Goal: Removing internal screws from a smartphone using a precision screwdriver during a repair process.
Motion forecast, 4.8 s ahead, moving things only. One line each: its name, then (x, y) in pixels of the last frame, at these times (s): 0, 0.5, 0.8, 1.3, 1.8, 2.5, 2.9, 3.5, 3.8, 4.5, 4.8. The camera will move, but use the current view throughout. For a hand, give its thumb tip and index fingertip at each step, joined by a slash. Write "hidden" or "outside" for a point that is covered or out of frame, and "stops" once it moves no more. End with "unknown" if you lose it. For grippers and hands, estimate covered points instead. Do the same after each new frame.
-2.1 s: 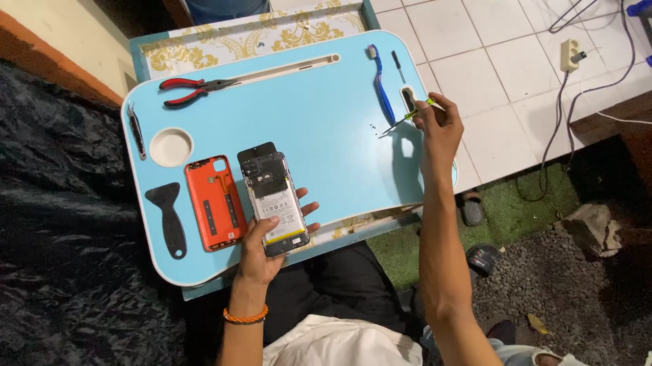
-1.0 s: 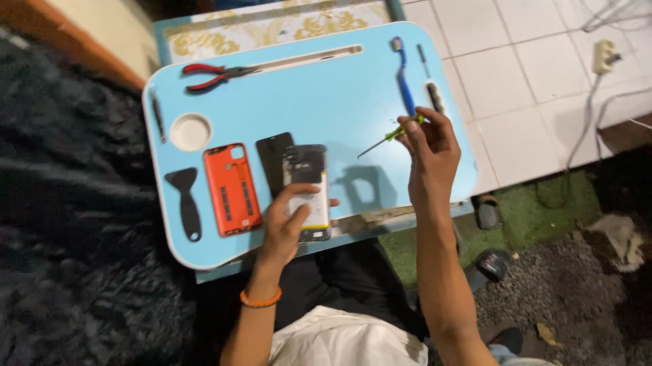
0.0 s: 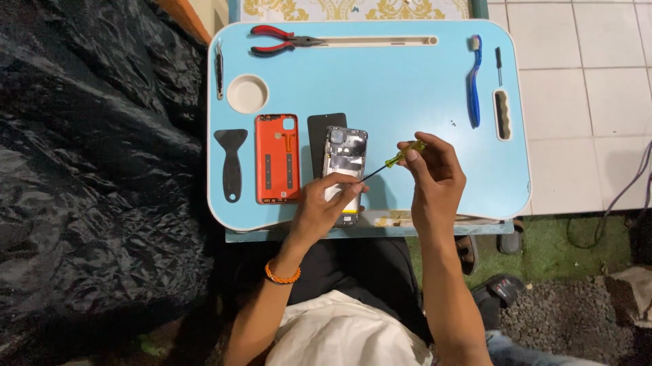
yellow-green precision screwdriver: (393, 162) (390, 169) (388, 170) (384, 174) (387, 176) (404, 171) (425, 180) (432, 189) (431, 194) (410, 209) (398, 212)
left hand: (366, 187)/(365, 181) (367, 193)/(369, 187) (367, 194)/(368, 189) (363, 194)/(363, 188) (366, 196)/(368, 190) (358, 193)/(343, 149) (345, 186)/(334, 145) (339, 181)/(333, 149) (341, 188)/(333, 147) (339, 189)/(329, 145) (339, 187)/(328, 144)
right hand: (409, 151)/(419, 135) (404, 162)/(415, 143) (401, 162)/(413, 144) (392, 170)/(400, 150) (397, 173)/(407, 153) (420, 166)/(436, 147) (452, 177)/(470, 158) (461, 187)/(471, 171) (459, 192)/(468, 176) (430, 207)/(445, 193) (417, 210)/(431, 197)

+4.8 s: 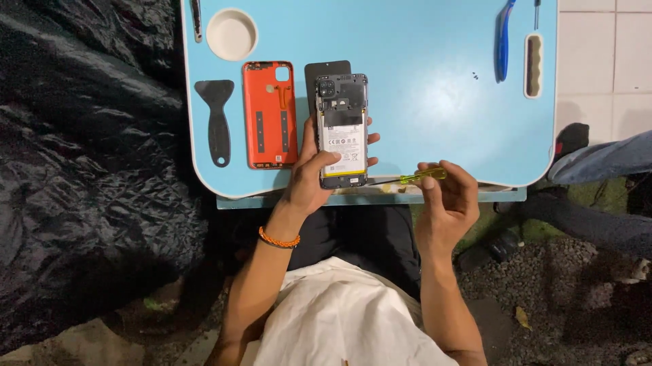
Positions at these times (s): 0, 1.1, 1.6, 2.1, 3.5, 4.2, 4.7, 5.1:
yellow-green precision screwdriver: (406, 180) (403, 178) (401, 181) (392, 195) (390, 198) (388, 192) stops
right hand: (428, 178)/(445, 164) (424, 177)/(440, 163) (417, 181)/(432, 168) (403, 200)/(416, 191) (386, 201)/(404, 197) (405, 203)/(402, 183) (393, 198)/(401, 188) (388, 203)/(391, 193)

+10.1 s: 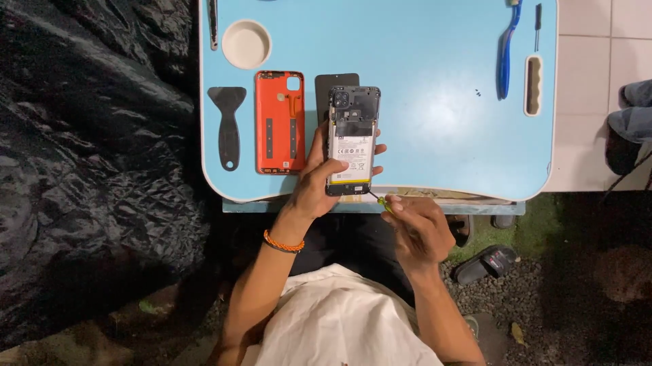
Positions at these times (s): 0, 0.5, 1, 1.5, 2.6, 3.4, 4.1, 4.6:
opened smartphone with exposed battery: (352, 140) (352, 141) (352, 141) (353, 142) (357, 149) (357, 153) (373, 152) (372, 155)
yellow-green precision screwdriver: (385, 204) (384, 208) (387, 206) (510, 132) (495, 135) (488, 141) (436, 186) (431, 190)
left hand: (349, 163)/(342, 113) (350, 164)/(342, 112) (349, 164)/(342, 114) (351, 163)/(350, 118) (351, 160)/(350, 115) (357, 158)/(370, 144) (399, 181)/(402, 165) (393, 179)/(397, 174)
right hand: (389, 209)/(394, 204) (375, 213)/(391, 208) (380, 206)/(403, 194) (510, 142)/(525, 136) (499, 151)/(511, 138) (501, 151)/(509, 144) (463, 200)/(470, 187) (456, 200)/(462, 188)

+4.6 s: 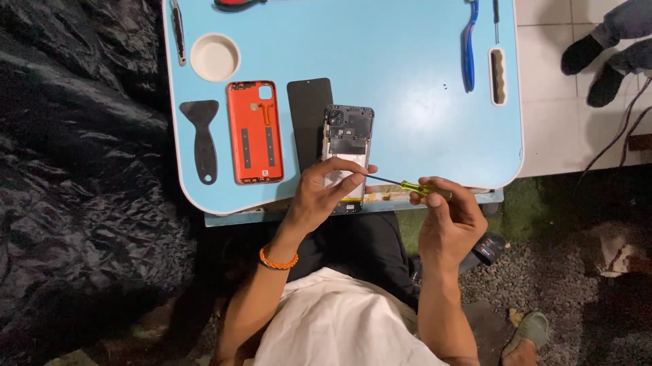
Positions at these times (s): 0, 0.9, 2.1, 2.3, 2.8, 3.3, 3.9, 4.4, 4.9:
opened smartphone with exposed battery: (346, 157) (326, 151) (334, 155) (334, 156) (343, 163) (348, 167) (345, 165) (343, 164) (336, 160)
yellow-green precision screwdriver: (409, 186) (420, 178) (399, 178) (398, 179) (388, 188) (382, 192) (377, 193) (373, 192) (378, 190)
left hand: (369, 178)/(373, 173) (349, 164)/(353, 154) (362, 173)/(364, 162) (361, 172)/(362, 165) (347, 164)/(357, 159) (338, 172)/(353, 161) (337, 171)/(351, 159) (337, 168)/(348, 156) (345, 167)/(354, 156)
right hand: (433, 194)/(438, 182) (440, 186)/(444, 178) (425, 184)/(426, 173) (420, 186)/(426, 175) (413, 202)/(419, 192) (409, 205)/(411, 198) (400, 208)/(405, 202) (394, 206)/(399, 200) (401, 203)/(403, 196)

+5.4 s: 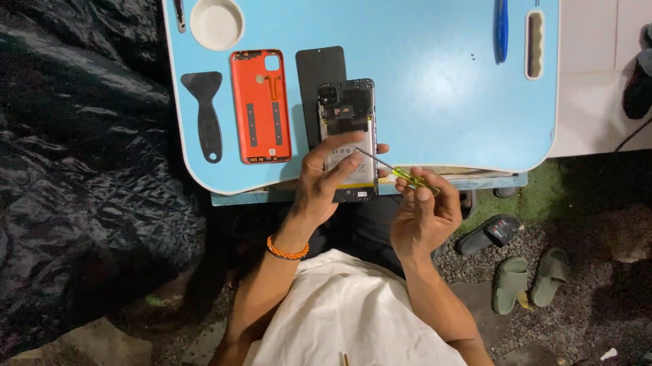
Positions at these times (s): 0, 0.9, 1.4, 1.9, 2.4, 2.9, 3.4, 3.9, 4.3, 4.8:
opened smartphone with exposed battery: (347, 139) (349, 134) (350, 129) stops
yellow-green precision screwdriver: (398, 172) (400, 148) (411, 125) (426, 114) (418, 128) (403, 134) (396, 133) (393, 133) (385, 130) (378, 122)
left hand: (365, 159)/(368, 130) (348, 149)/(328, 97) (350, 145)/(332, 89) (348, 142)/(335, 88) (347, 142)/(333, 89) (348, 142)/(335, 88) (349, 141)/(332, 86) (346, 142)/(329, 88) (348, 143)/(332, 88) (349, 143)/(331, 96)
right hand: (426, 187)/(428, 177) (424, 161)/(431, 150) (434, 145)/(444, 132) (443, 132)/(453, 120) (433, 143)/(445, 130) (417, 147)/(429, 134) (409, 145)/(420, 132) (403, 145)/(416, 132) (393, 145)/(401, 127) (394, 137)/(395, 125)

